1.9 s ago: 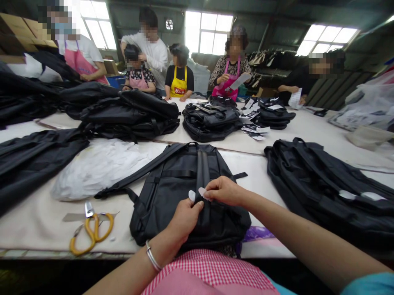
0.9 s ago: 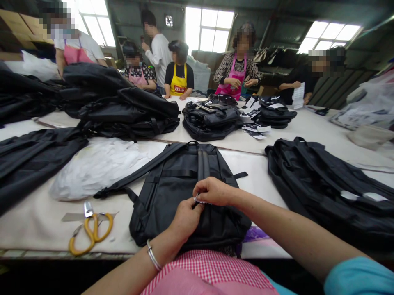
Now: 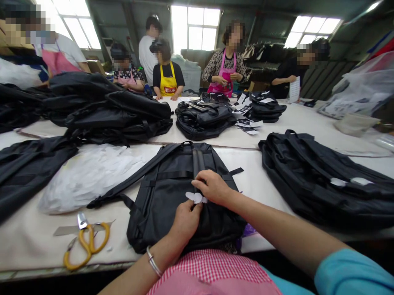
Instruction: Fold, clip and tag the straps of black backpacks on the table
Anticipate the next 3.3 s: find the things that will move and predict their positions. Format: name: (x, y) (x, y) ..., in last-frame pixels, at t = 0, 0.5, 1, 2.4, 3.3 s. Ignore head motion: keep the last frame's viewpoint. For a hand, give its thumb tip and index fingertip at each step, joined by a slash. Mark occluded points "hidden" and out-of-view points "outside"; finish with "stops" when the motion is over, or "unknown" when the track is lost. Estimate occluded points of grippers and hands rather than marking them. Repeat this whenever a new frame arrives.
white serrated plastic strap clip: (196, 197) (197, 197) (201, 195) (204, 194) (201, 198)
left hand: (203, 203)/(206, 202) (199, 194)/(201, 208) (199, 192)/(201, 203) (200, 191)/(202, 192) (200, 197)/(199, 209)
right hand: (194, 184)/(196, 187) (205, 199)/(206, 202) (206, 201)/(209, 206) (202, 207)/(199, 203) (200, 196)/(198, 207)

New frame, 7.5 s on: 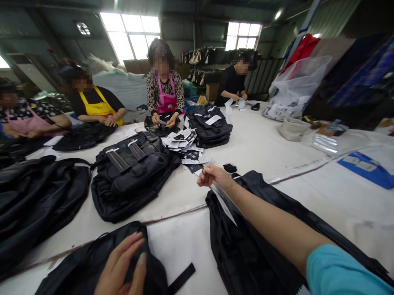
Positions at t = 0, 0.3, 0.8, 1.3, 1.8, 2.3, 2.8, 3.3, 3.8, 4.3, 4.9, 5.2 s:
black and white hang tag set: (222, 201) (209, 222) (231, 267) (254, 223) (254, 217) (254, 216) (247, 213) (248, 215) (247, 211) (232, 208) (232, 210) (234, 212)
left hand: (151, 251)/(154, 234) (203, 212)/(191, 186) (231, 240)/(232, 221) (253, 205)/(247, 198) (236, 177)/(234, 181) (236, 178)/(237, 180) unknown
right hand: (205, 170)/(206, 175) (197, 197)/(195, 201) (224, 191)/(221, 195) (242, 181)/(238, 176) (241, 179)/(237, 180) (239, 181)/(235, 180) (241, 190)/(241, 187) (242, 185)/(246, 189) (252, 205)/(246, 196) (234, 199)/(230, 199) (234, 201)/(232, 202) (236, 204)/(235, 206)

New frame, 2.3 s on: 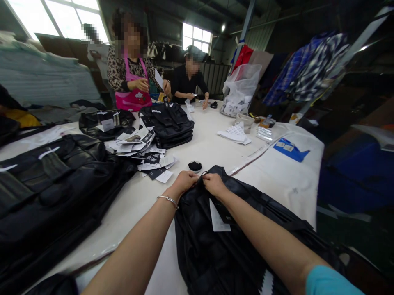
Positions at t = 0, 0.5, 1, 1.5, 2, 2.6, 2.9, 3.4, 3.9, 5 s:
black and white hang tag set: (220, 215) (214, 215) (216, 221) (216, 217) (200, 219) (199, 222) (201, 224) (199, 217) (199, 208) (191, 205)
right hand: (203, 180)/(199, 181) (205, 191)/(205, 188) (205, 186)/(209, 189) (216, 207)/(210, 197) (197, 205)/(194, 205) (198, 208)/(195, 208) (200, 210)/(200, 213) (202, 200)/(198, 202) (215, 206)/(209, 192) (221, 201)/(217, 197)

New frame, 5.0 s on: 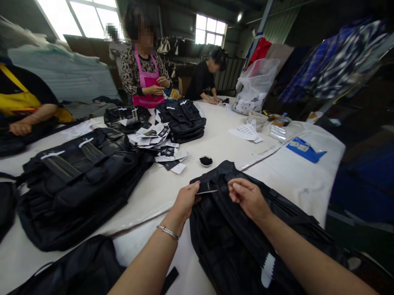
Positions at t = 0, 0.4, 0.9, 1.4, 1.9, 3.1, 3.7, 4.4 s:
black backpack: (254, 235) (254, 235) (254, 235) (245, 230) (238, 217) (255, 243) stops
black and white hang tag set: (207, 188) (231, 183) (216, 191) (218, 197) stops
black and white hang tag set: (175, 166) (175, 166) (175, 166) (175, 166) (175, 166) (128, 218) (101, 252) (159, 263)
left hand: (198, 182)/(201, 182) (228, 202)/(235, 188) (213, 191)/(215, 188) (203, 192)/(201, 183) (179, 168)/(180, 169) (124, 226)/(123, 233) unknown
right hand: (232, 188)/(228, 184) (247, 172)/(240, 170) unknown

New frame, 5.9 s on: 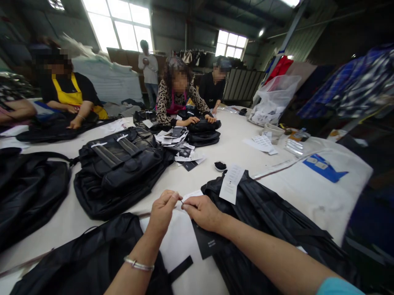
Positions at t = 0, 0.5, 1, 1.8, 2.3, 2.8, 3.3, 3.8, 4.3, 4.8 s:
black backpack: (268, 231) (254, 229) (246, 224) (243, 220) (242, 218) (240, 217) (240, 217) (240, 216) stops
black and white hang tag set: (206, 236) (228, 146) (249, 175) (243, 170) (240, 171) (240, 173) stops
left hand: (179, 194)/(182, 197) (225, 184)/(220, 177) (211, 174)/(213, 175) (221, 176)/(219, 178) (219, 174)/(218, 176) (218, 177)/(220, 176) (215, 178)/(218, 178) (217, 179)/(218, 178) (215, 180)/(216, 180) (215, 177)/(219, 177)
right hand: (183, 207)/(185, 218) (217, 163)/(217, 161) (226, 175)/(226, 176) (223, 177)/(220, 177) (220, 177)/(218, 175) stops

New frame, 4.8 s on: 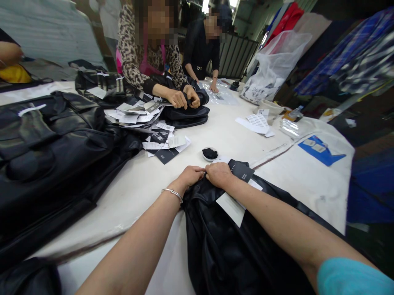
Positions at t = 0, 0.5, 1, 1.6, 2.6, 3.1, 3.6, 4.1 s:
black backpack: (246, 244) (245, 243) (245, 244) (264, 259) stops
black and white hang tag set: (242, 171) (242, 173) (242, 174) (229, 167) (205, 165) (202, 167) (206, 162) (201, 165)
left hand: (204, 174)/(208, 173) (206, 169)/(207, 175) (204, 174)/(204, 176) (201, 163)/(203, 167) (190, 159)/(192, 161) (189, 161)/(192, 164) (204, 169)/(206, 171) (207, 173)/(201, 155)
right hand: (208, 173)/(209, 170) (209, 173)/(210, 172) (208, 174)/(209, 172) (231, 165)/(224, 164) (198, 161)/(194, 162) (197, 162)/(195, 165) (204, 159)/(204, 161) (198, 162)/(188, 149)

